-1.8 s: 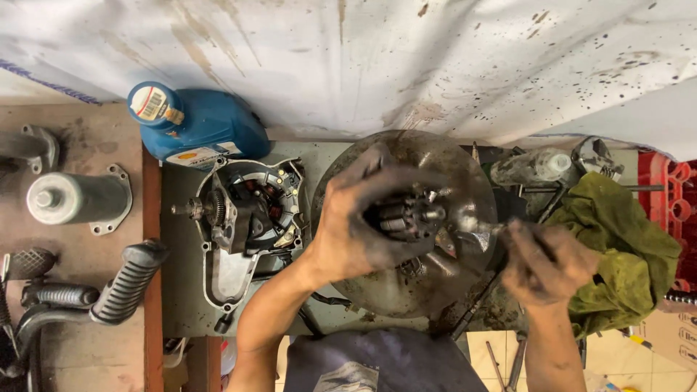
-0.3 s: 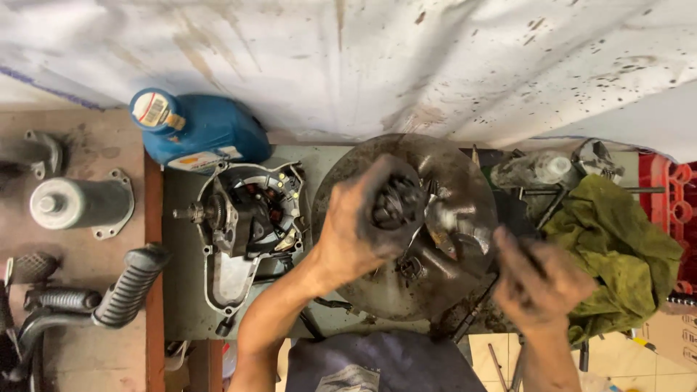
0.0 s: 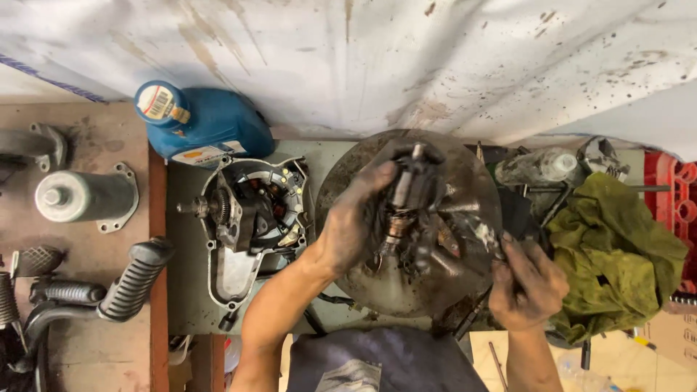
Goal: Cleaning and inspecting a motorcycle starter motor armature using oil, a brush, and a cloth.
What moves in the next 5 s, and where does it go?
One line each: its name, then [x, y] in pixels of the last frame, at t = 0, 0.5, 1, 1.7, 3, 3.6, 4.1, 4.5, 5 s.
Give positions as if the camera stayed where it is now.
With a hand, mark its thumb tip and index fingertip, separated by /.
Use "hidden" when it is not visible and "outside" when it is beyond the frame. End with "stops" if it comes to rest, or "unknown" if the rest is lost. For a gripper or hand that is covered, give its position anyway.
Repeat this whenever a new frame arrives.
starter motor armature: [409, 196] [398, 216] [364, 192] [410, 188] [433, 215] [430, 214] [441, 187] [447, 189] [441, 188]
grimy toothbrush: [492, 244] [438, 246] [446, 257] [473, 266] stops
clear plastic bottle: [537, 169] [537, 169] [537, 169] [537, 169] [587, 158] [589, 151] [551, 168] [581, 161] [568, 161]
left hand: [389, 182]/[425, 161] [409, 183]/[402, 173] [352, 174]/[387, 138] [414, 160]/[428, 141] [462, 207]/[469, 198] [425, 172]/[437, 201] [427, 165]/[445, 148] [456, 197]/[450, 155] [455, 203]/[454, 158]
right hand: [504, 259]/[512, 241] [473, 257]/[460, 244] [468, 274]/[460, 253] [531, 182]/[572, 157] [531, 184]/[532, 144] [527, 186]/[509, 148] [512, 185]/[536, 141] [532, 181]/[538, 137] [520, 174]/[530, 140]

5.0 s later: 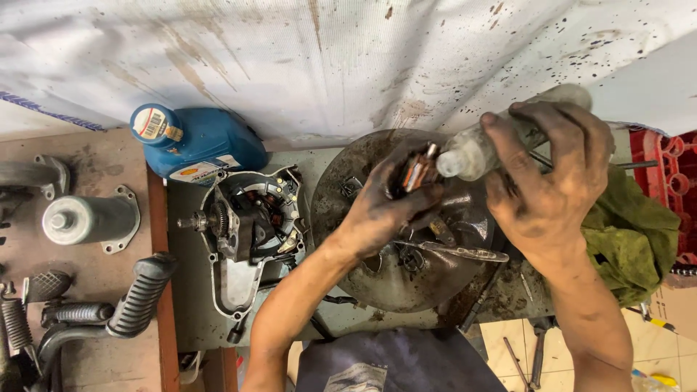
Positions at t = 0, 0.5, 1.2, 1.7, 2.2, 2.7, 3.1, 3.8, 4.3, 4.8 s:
starter motor armature: [419, 177] [419, 187] [429, 184] [429, 166] [417, 164] [418, 172] [420, 173] [412, 164] [427, 172] [416, 171]
clear plastic bottle: [514, 134] [529, 121] [498, 173] [522, 169] [534, 178] [555, 159] [521, 149] [540, 153] stops
olive green cloth: [632, 231] [632, 231] [632, 231] [632, 231] [632, 231] [632, 231] [632, 231] [632, 231] [601, 235] [630, 251]
left hand: [433, 190]/[428, 148] [420, 167]/[423, 152] [433, 207]/[440, 146] [430, 181]/[432, 151] [405, 168]/[406, 142] [410, 187]/[414, 142] [415, 196]/[416, 144] [421, 192]/[397, 130] [432, 195]/[410, 129] [424, 184]/[402, 143]
right hand: [489, 156]/[492, 123] [501, 146]/[483, 121] [480, 184]/[503, 145] [485, 188]/[527, 140] [501, 196]/[544, 156] [513, 173]/[552, 143] [495, 170]/[520, 134] [588, 208]/[631, 186] [607, 228]/[632, 212] [672, 275]/[687, 261]

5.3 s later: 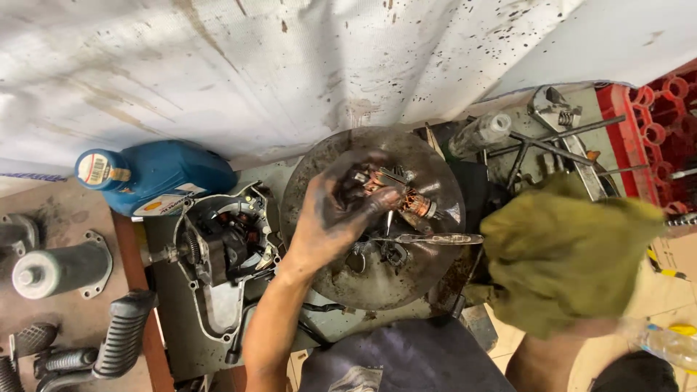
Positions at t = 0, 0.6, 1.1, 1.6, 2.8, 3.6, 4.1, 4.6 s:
starter motor armature: [394, 193] [397, 224] [416, 224] [402, 210] [402, 222] [399, 212] [403, 211] [396, 205]
olive green cloth: [564, 256] [497, 237] [499, 255] [489, 252] [486, 252] [503, 254] [489, 258] [477, 256]
left hand: [392, 196]/[384, 165] [415, 218]/[403, 206] [418, 256]/[431, 220] [391, 211]/[388, 179] [393, 229]/[384, 200] [390, 221]/[383, 193] [400, 217]/[393, 189] [381, 207]/[375, 180]
right hand: [564, 238]/[582, 218] [430, 244]/[452, 214] [472, 239]/[463, 210] [468, 232]/[473, 214] [452, 256]/[460, 211] [462, 243]/[463, 215] [456, 225]/[459, 208] [476, 214]/[477, 201]

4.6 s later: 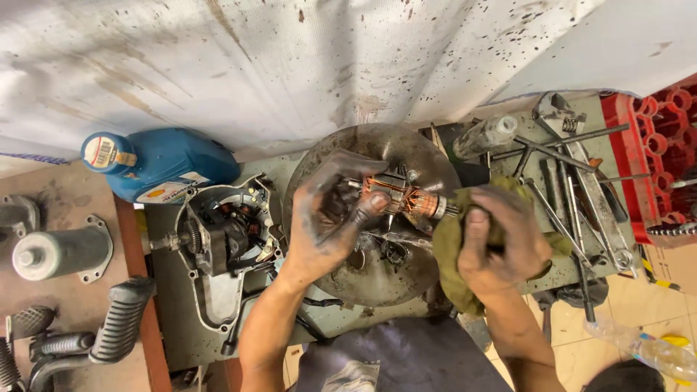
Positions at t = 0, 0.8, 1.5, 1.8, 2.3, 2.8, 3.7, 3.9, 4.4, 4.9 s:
starter motor armature: [401, 197] [421, 199] [428, 216] [417, 218] [453, 223] [471, 233] [515, 223] [527, 232] [535, 299] hidden
olive green cloth: [490, 242] [478, 250] [485, 247] [558, 250] [495, 242] [497, 239] [513, 240] [529, 249] [550, 286] [434, 263]
left hand: [386, 199]/[380, 172] [415, 221]/[399, 175] [418, 244]/[378, 178] [401, 235]/[379, 179] [446, 249]/[431, 192] [469, 276]/[481, 214] [450, 294]/[464, 243] [467, 288]/[470, 271] [461, 308]/[462, 268] [406, 273]/[397, 237]
right hand: [479, 208]/[481, 195] [476, 207]/[496, 181] [486, 209]/[470, 206] [661, 267]/[631, 230] [503, 281]/[541, 241] [475, 245]/[515, 216] [503, 231]/[579, 224] [497, 272]/[589, 231] [523, 259]/[515, 218] [430, 302]/[458, 248]

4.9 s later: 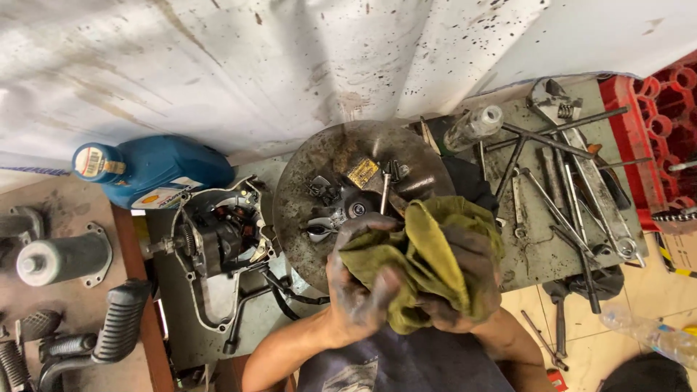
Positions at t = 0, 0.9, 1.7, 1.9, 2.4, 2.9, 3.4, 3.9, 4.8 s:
starter motor armature: hidden hidden [409, 241] [401, 243] [385, 242] [411, 229] [405, 232] [401, 221] [393, 220]
olive green cloth: [423, 259] [407, 256] [438, 238] [434, 236] [428, 236] [446, 239] [438, 240] [428, 232] [428, 233]
left hand: [393, 270]/[385, 234] [372, 262]/[353, 227] [396, 270]/[382, 223] [393, 257]/[372, 220] [362, 264]/[361, 227] [402, 240]/[392, 210] [395, 253]/[393, 216] [402, 242]/[394, 202] [392, 243]/[394, 203]
right hand: [419, 299]/[446, 243] [445, 258]/[442, 228] [454, 284]/[454, 196] [427, 272]/[452, 213] [446, 245]/[447, 216] [475, 221]/[432, 194] [436, 257]/[440, 203] [439, 238]/[416, 189] [420, 237]/[427, 182]

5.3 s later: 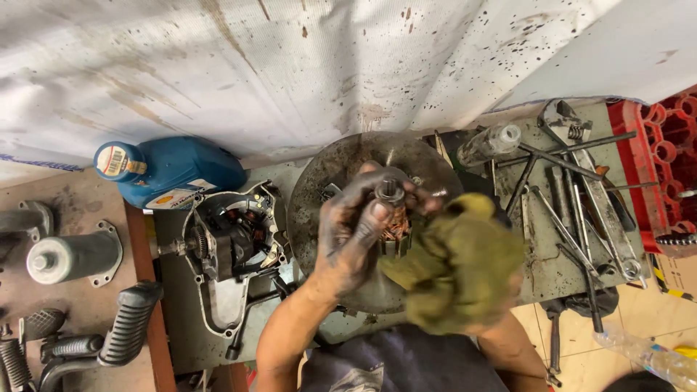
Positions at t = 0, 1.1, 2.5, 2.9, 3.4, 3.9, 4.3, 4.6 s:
starter motor armature: [393, 219] [403, 222] [441, 223] [393, 206] [443, 242] [466, 267] [454, 235] [459, 243]
olive green cloth: [457, 265] [450, 245] [424, 282] [484, 260] [476, 241] [494, 249] [470, 240] [478, 241]
left hand: [384, 210]/[409, 197] [400, 226]/[422, 200] [436, 231]/[458, 214] [399, 212]/[406, 175] [428, 275]/[432, 211] [423, 268]/[416, 266] [440, 267]/[424, 214] [422, 287]/[410, 217]
right hand: [430, 260]/[445, 206] [454, 239]/[453, 200] [478, 208]/[456, 196] [506, 244]/[547, 226] [460, 248]/[485, 196] [514, 244]/[483, 205] [488, 245]/[486, 206] [488, 240]/[494, 187]

